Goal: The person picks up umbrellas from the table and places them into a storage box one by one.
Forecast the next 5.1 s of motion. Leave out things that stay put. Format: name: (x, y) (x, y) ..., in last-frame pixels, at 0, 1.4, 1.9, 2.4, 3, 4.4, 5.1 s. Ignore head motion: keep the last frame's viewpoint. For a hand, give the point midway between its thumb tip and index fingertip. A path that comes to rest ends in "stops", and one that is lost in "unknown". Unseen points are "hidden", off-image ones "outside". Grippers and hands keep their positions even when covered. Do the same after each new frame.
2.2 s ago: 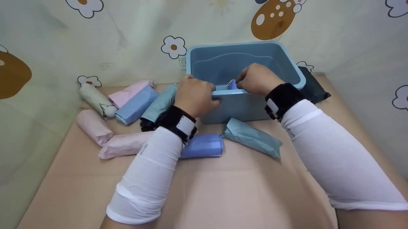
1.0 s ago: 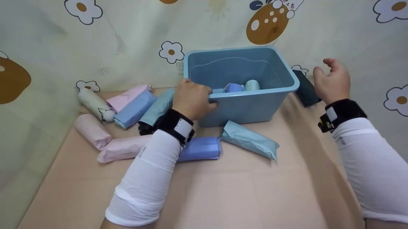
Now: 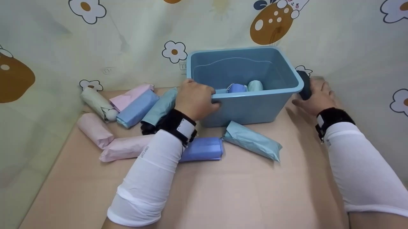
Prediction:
dark green folded umbrella: (305, 87) (309, 87) (310, 92) (310, 94) (315, 94) (294, 48) (266, 57)
right hand: (298, 91) (300, 103) (308, 105) (311, 105) (318, 100) (297, 57) (272, 65)

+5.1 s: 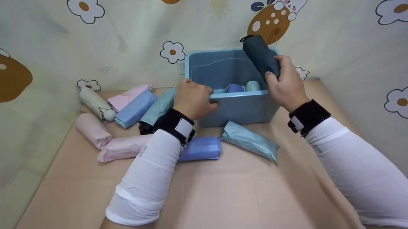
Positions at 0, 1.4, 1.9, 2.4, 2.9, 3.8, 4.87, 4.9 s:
dark green folded umbrella: (263, 58) (250, 74) (248, 79) (248, 82) (247, 83) (247, 84) (243, 86) (243, 86)
right hand: (269, 66) (255, 77) (256, 78) (256, 80) (256, 80) (256, 81) stops

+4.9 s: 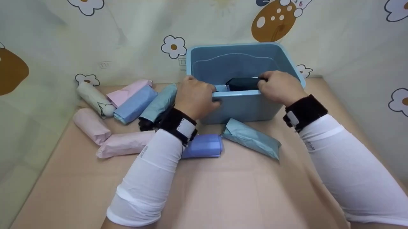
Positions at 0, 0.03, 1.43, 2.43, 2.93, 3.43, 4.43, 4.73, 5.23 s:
light teal folded umbrella: (252, 138) (252, 138) (252, 138) (243, 134) (240, 135) (240, 135) stops
right hand: (257, 82) (257, 82) (254, 91) (234, 134) (235, 137) (238, 135) (239, 138) stops

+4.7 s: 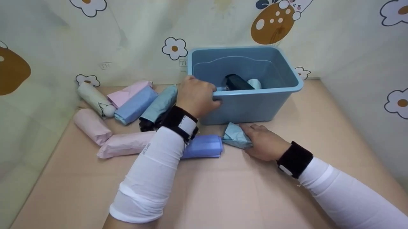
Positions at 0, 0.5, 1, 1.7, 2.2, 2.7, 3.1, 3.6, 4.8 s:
light teal folded umbrella: (241, 137) (241, 138) (242, 138) (243, 136) (246, 124) (250, 115) (253, 107) (265, 56) (261, 65)
right hand: (241, 138) (241, 138) (241, 139) (242, 137) (246, 126) (248, 115) (252, 109) (259, 57) (263, 65)

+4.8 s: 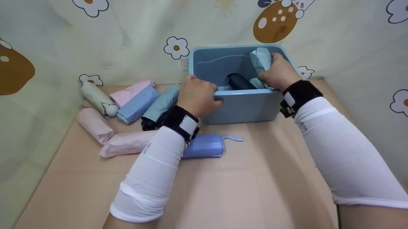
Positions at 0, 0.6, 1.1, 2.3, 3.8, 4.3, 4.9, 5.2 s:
light teal folded umbrella: (263, 64) (260, 69) (257, 72) (256, 81) stops
right hand: (265, 64) (262, 71) (259, 77) (259, 80) (256, 77) stops

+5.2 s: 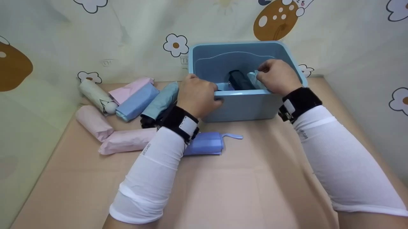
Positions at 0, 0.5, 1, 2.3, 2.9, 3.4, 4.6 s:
periwinkle blue folded umbrella: (201, 144) (201, 144) (201, 144) (196, 147) (225, 131) (268, 59) (255, 70)
right hand: (256, 74) (257, 75) (256, 77) (195, 147) (230, 132) (270, 65) (260, 70)

